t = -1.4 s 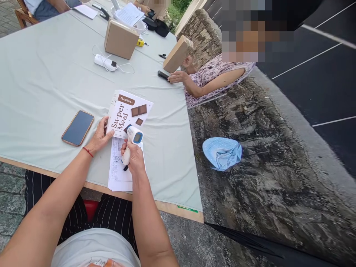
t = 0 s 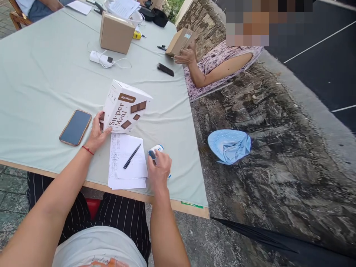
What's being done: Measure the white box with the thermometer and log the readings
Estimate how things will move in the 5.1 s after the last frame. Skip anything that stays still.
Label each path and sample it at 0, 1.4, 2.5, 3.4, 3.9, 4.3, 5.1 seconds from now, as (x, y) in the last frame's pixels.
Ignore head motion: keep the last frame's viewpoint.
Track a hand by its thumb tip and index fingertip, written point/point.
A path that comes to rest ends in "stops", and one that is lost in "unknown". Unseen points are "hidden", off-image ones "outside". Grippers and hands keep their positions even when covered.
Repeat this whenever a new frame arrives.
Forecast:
black pen: (132, 156) (139, 153) stops
left hand: (113, 129)/(103, 111) (120, 147)/(105, 116) stops
right hand: (149, 157)/(152, 150) (124, 151)/(124, 152) stops

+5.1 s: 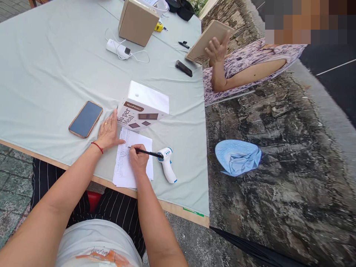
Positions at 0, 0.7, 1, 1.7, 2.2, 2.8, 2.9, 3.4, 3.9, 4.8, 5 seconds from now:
white Super Meal box: (144, 108) (144, 108) (144, 108) (135, 105) (136, 108) (139, 101) (139, 100) (141, 99) (141, 100) (143, 103) (141, 105)
white and blue infrared thermometer: (167, 163) (167, 163) (167, 163) (167, 163) (164, 156) (143, 130) (144, 129) (147, 130) (162, 140) (167, 148) (163, 151)
black pen: (147, 152) (143, 158) (136, 156) (146, 141) stops
left hand: (125, 142)/(116, 108) (124, 142)/(116, 108) (121, 135)/(114, 109) (118, 120)/(111, 113) (119, 122)/(112, 116) (120, 117)/(114, 107) (120, 117)/(115, 106) (121, 117)/(115, 105) (121, 117)/(114, 105) (123, 120)/(114, 103) (123, 123)/(116, 104)
right hand: (133, 149)/(132, 149) (138, 148)/(136, 143) (144, 153)/(140, 142) (135, 130)/(142, 119) (157, 159)/(162, 155) (132, 129)/(129, 134) (132, 129)/(129, 134) (135, 127)/(130, 134) (146, 139)/(140, 146) (156, 151)/(161, 148) (156, 153)/(163, 150)

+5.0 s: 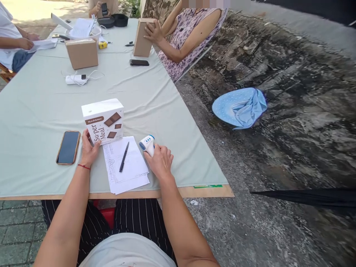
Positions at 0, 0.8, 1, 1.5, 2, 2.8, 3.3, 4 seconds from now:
white Super Meal box: (103, 122) (113, 123) stops
white and blue infrared thermometer: (149, 147) (155, 155) stops
left hand: (101, 140)/(90, 128) (104, 142)/(93, 132) (108, 147)/(92, 131) (114, 155)/(92, 131) stops
right hand: (146, 151)/(152, 145) (127, 153)/(129, 154) (122, 156)/(122, 156) (119, 158)/(119, 159) stops

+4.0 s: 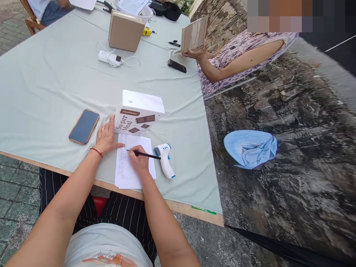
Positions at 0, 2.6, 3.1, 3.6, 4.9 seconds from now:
left hand: (123, 146)/(113, 114) (118, 135)/(111, 118) (124, 143)/(111, 121) (124, 144)/(115, 122) (109, 129)/(108, 117)

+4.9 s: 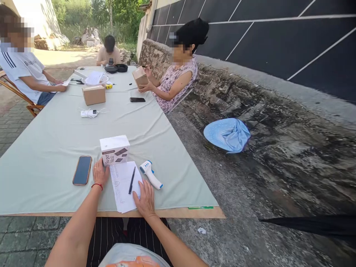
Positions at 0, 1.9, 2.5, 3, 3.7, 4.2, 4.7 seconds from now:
white Super Meal box: (115, 151) (115, 147) (116, 146) (116, 145) (117, 144) (118, 146) (120, 145)
white and blue infrared thermometer: (151, 174) (122, 149) (122, 149) (123, 151) (133, 166) (151, 176) (154, 178)
left hand: (107, 166)/(103, 158) (111, 158)/(105, 154) (111, 158)/(105, 154) (110, 158)/(105, 153) (114, 157)/(107, 151) (115, 158)/(105, 150) (115, 164)/(108, 154)
right hand: (136, 190)/(138, 180) (124, 150)/(123, 154) (121, 151)/(121, 154) (122, 154)/(123, 158) (130, 178)/(130, 176) (149, 182)/(155, 177) (140, 178)/(135, 180)

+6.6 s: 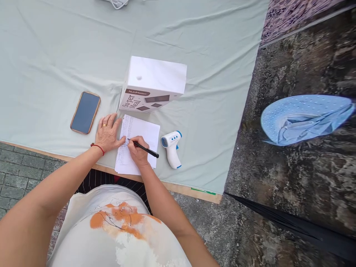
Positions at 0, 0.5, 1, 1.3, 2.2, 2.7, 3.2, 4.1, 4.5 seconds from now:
white Super Meal box: (153, 85) (153, 85) (153, 85) (153, 85) (153, 85) (153, 85) (153, 85) (144, 85) (138, 88)
white and blue infrared thermometer: (172, 148) (172, 148) (172, 148) (172, 148) (172, 148) (172, 148) (172, 148) (169, 140) (150, 110)
black pen: (144, 148) (145, 148) (144, 149) (144, 149) (145, 148) (145, 148) (142, 149) (133, 146) (133, 146)
left hand: (124, 137)/(122, 120) (124, 138)/(122, 120) (124, 138)/(122, 120) (124, 137)/(122, 120) (124, 137)/(122, 120) (124, 137)/(122, 120) (123, 137)/(122, 119) (125, 100)/(123, 90) (118, 103)/(115, 91)
right hand: (131, 141)/(131, 143) (133, 141)/(132, 142) (132, 141)/(131, 142) (132, 142)/(131, 143) (133, 141)/(133, 143) (134, 141)/(133, 143) (141, 138)/(137, 131) (163, 143)/(165, 139) (143, 110)/(140, 115)

